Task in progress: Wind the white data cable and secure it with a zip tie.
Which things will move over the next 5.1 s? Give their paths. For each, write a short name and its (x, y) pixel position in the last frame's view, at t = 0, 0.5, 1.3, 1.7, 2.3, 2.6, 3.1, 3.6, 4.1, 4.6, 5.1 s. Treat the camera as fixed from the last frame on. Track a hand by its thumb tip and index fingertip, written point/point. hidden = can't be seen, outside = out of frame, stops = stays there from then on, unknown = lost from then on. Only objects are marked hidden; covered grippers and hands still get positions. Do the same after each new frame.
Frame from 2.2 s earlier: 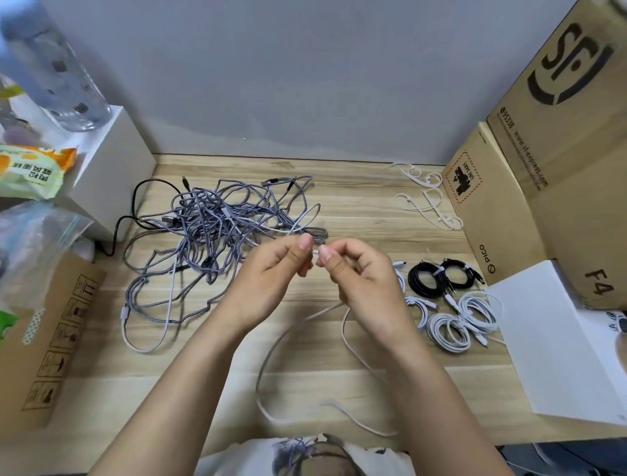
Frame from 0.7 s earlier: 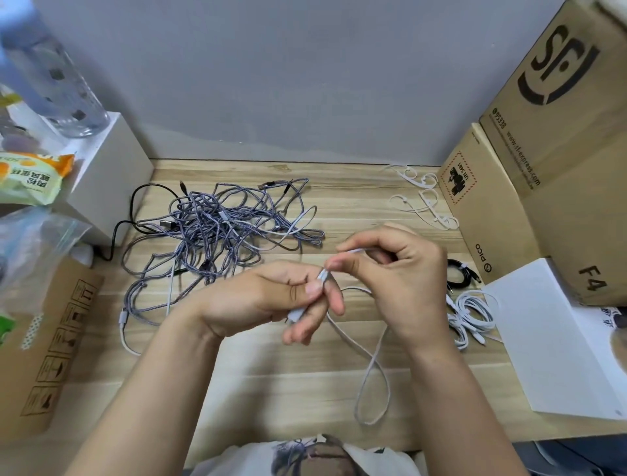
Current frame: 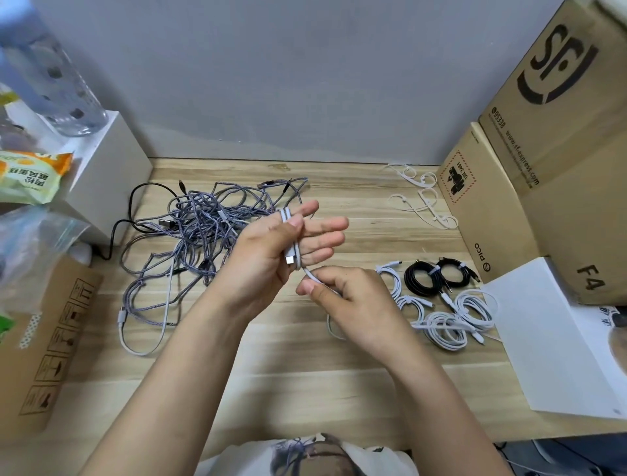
white data cable: (295, 250) (319, 253) (294, 225) (314, 235) (326, 257) (279, 182) (324, 247) (319, 241) (299, 212) (374, 276) (336, 278)
left hand: (305, 216)/(325, 205) (333, 254)/(346, 271) (298, 193)/(326, 178) (326, 237)/(340, 220) (322, 242)/(346, 279) (300, 176)/(331, 167) (335, 248)/(356, 274) (313, 227)/(332, 254) (313, 215)/(329, 197) (341, 251)/(343, 311) (370, 233)/(340, 301)
right hand: (299, 281)/(297, 294) (289, 305)/(308, 297) (290, 282)/(290, 311) (305, 287)/(324, 311) (344, 238)/(335, 234) (303, 273)/(288, 288) (317, 273)/(332, 287) (344, 238)/(331, 246) (297, 286)/(306, 307) (322, 283)/(355, 260) (340, 260)/(333, 289)

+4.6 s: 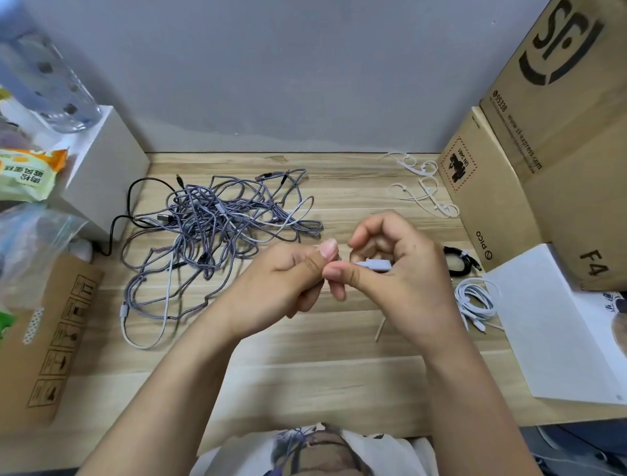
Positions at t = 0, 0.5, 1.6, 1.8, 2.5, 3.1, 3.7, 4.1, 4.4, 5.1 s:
white data cable: (367, 265) (326, 268) (328, 198) (325, 194) (309, 221) (315, 229) (318, 231) (304, 221) (308, 224) (306, 218)
white zip tie: (408, 192) (408, 192) (390, 188) (375, 177) (319, 229) (342, 226) (315, 242) (316, 251) (344, 248) (325, 248)
left hand: (334, 240)/(337, 301) (361, 221)/(331, 290) (317, 190)/(319, 210) (313, 190)/(318, 206) (319, 227)/(325, 244) (325, 236)/(320, 262) (330, 231)/(320, 245) (304, 223)/(310, 248) (310, 223)/(313, 259) (311, 221)/(306, 253)
right hand: (314, 273)/(348, 249) (329, 248)/(324, 278) (377, 209)/(383, 200) (367, 203)/(365, 192) (327, 224)/(327, 216) (344, 234)/(361, 274) (328, 253)/(364, 282) (327, 267)/(330, 257) (349, 240)/(313, 252) (347, 261)/(380, 297)

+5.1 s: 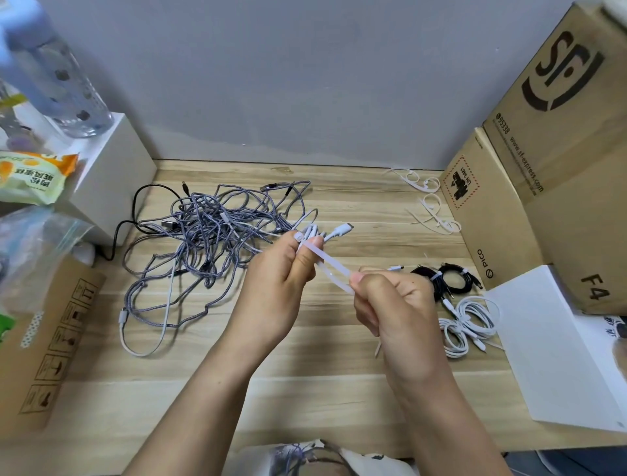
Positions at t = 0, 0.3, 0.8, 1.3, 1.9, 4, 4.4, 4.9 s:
white data cable: (313, 234) (312, 233) (320, 240) (327, 244) (352, 285) (341, 247) (327, 263) (331, 274)
white zip tie: (333, 265) (331, 262) (325, 257) (323, 275) (349, 296) (356, 249) (368, 253) (335, 278)
left hand: (318, 237)/(312, 268) (318, 236)/(314, 267) (333, 247)/(324, 267) (329, 247)/(330, 267) (349, 281)/(344, 294) (337, 240)/(331, 267) (360, 272)/(333, 282) (345, 285)/(320, 291)
right hand: (354, 280)/(386, 317) (350, 277)/(381, 319) (335, 264)/(363, 312) (323, 264)/(353, 311) (330, 238)/(321, 246) (369, 246)/(358, 297) (388, 252)/(401, 292) (350, 278)/(358, 304)

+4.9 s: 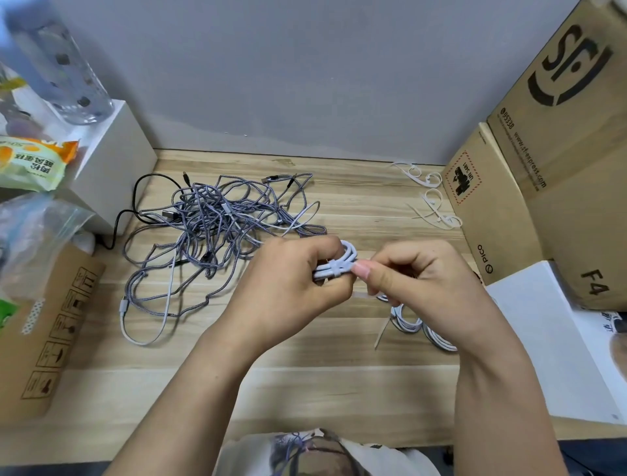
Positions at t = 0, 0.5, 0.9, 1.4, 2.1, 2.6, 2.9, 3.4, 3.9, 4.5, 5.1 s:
white data cable: (336, 263) (338, 274) (334, 283) (319, 305) (346, 333) (346, 289) (352, 287) (378, 289) (378, 290) (350, 290) (350, 290)
white zip tie: (340, 267) (336, 278) (352, 279) (330, 319) (330, 294) (330, 291) (342, 288) (370, 295) stops
white data cable: (169, 289) (169, 289) (169, 289) (169, 289) (169, 289) (169, 289) (169, 289) (169, 289) (169, 289) (174, 281) (186, 289)
left hand: (350, 275)/(325, 280) (350, 287)/(324, 290) (337, 296)/(330, 297) (344, 353)/(327, 316) (359, 359)/(356, 343) (337, 322)/(331, 309) (341, 297)/(323, 268) (349, 282)/(357, 296) (363, 291)/(366, 299) (193, 296)/(180, 288) (192, 298)/(190, 293)
right hand: (356, 267)/(363, 293) (338, 276)/(358, 307) (317, 291)/(323, 282) (312, 292)/(321, 293) (297, 252)/(304, 254) (332, 300)/(336, 283) (344, 296)/(347, 288) (374, 298)/(374, 293) (379, 298)/(383, 290) (285, 303)/(282, 296) (215, 315)/(216, 305)

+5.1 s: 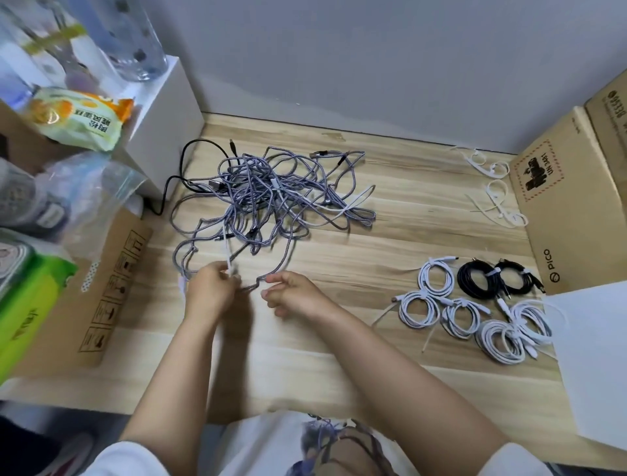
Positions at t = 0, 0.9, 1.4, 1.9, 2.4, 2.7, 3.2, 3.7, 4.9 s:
white data cable: (230, 263) (295, 233) (298, 225) (303, 212) (268, 272) (324, 247) (342, 223) (387, 235) (365, 256)
tangled pile of gray cables: (260, 201) (274, 208) (281, 194) (277, 195) (281, 187) (281, 193) (280, 204) (285, 186) (285, 186)
left hand: (237, 273)/(233, 267) (260, 220)/(260, 218) (271, 169)/(277, 176) (282, 198)/(289, 202) (260, 172)/(270, 182) (326, 205)/(328, 213) (248, 164)/(251, 169) (319, 343)/(329, 347) (296, 205)/(303, 225)
right hand: (259, 294)/(260, 283) (309, 240)/(351, 279) (322, 217)/(319, 243) (311, 201)/(322, 242) (317, 219)/(329, 233) (297, 220)/(305, 240) (334, 191)/(353, 228) (380, 196)/(395, 234) (373, 245)/(376, 275)

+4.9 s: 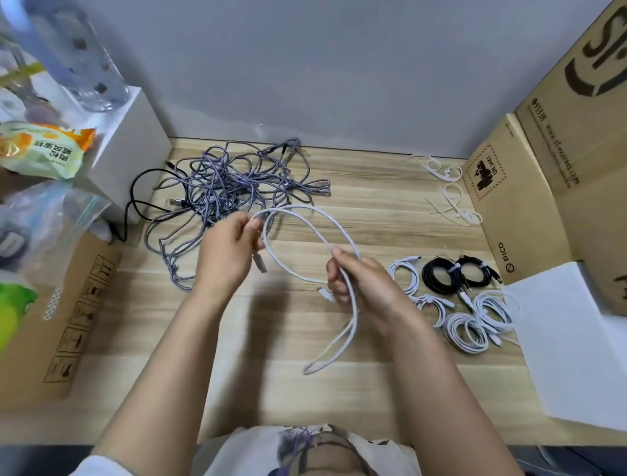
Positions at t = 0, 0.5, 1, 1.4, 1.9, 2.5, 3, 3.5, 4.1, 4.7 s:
white data cable: (323, 260) (327, 279) (344, 277) (310, 263) (306, 266) (349, 251) (299, 233) (321, 241) (327, 229) (308, 213)
left hand: (256, 217)/(263, 236) (302, 235)/(303, 250) (301, 211)/(277, 250) (298, 180)/(327, 169) (312, 210)/(335, 202) (348, 233)/(350, 258) (296, 185)/(320, 172) (331, 235)/(329, 273) (323, 207)/(346, 229) (328, 216)/(339, 197)
right hand: (329, 248)/(332, 276) (312, 290)/(330, 247) (345, 222)/(338, 247) (298, 268)/(294, 293) (299, 269)/(308, 281) (344, 224)/(346, 233) (308, 255)/(313, 279) (308, 263)/(314, 272) (336, 230)/(320, 235) (302, 269)/(313, 280)

